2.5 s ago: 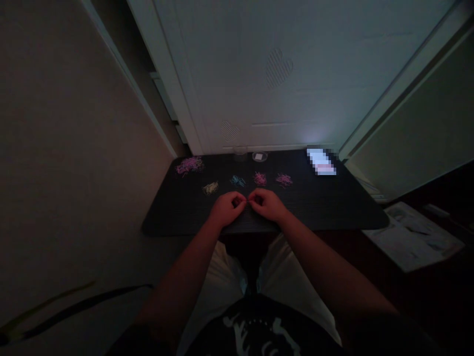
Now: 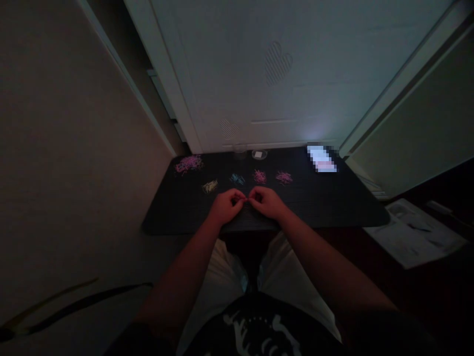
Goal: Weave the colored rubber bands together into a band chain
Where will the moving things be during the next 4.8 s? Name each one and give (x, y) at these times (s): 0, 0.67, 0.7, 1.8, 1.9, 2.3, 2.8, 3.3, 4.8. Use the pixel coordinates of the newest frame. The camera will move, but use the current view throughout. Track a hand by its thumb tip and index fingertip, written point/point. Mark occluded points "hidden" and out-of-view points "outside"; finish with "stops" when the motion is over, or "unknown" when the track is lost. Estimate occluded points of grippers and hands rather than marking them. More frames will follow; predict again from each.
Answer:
right hand: (251, 201)/(250, 201) (250, 201)/(250, 202) (250, 201)/(250, 202) (249, 202)/(249, 200) (250, 201)/(250, 201) (251, 200)/(250, 200) (252, 200)/(250, 200) (252, 200)/(249, 200) (281, 180)/(279, 179)

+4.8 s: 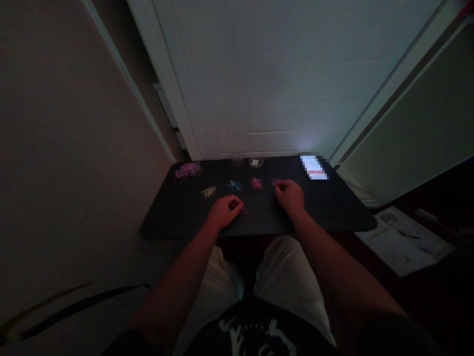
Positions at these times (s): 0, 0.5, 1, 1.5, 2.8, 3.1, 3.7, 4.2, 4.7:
small purple band: (276, 186) (287, 188) (282, 186) hidden hidden hidden hidden hidden hidden
right hand: (276, 187)/(274, 187) (289, 191)/(285, 189) (286, 192)/(281, 189) (251, 212)/(247, 208) (249, 208)/(248, 208) (252, 206)/(251, 207) (250, 207)/(245, 200) (249, 207)/(245, 206) (249, 205)/(246, 206)

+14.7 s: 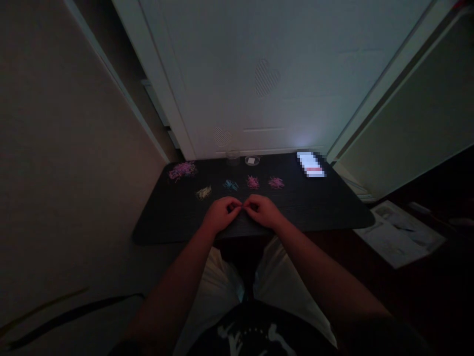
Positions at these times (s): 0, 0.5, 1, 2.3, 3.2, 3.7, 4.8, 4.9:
small purple band: hidden hidden hidden hidden hidden hidden (258, 191) (266, 186)
right hand: (247, 209)/(245, 210) (245, 208)/(244, 208) (248, 208)/(247, 208) (247, 206)/(246, 207) (249, 204)/(248, 206) (247, 206)/(246, 207) (260, 192)/(258, 194) (267, 187)/(265, 189)

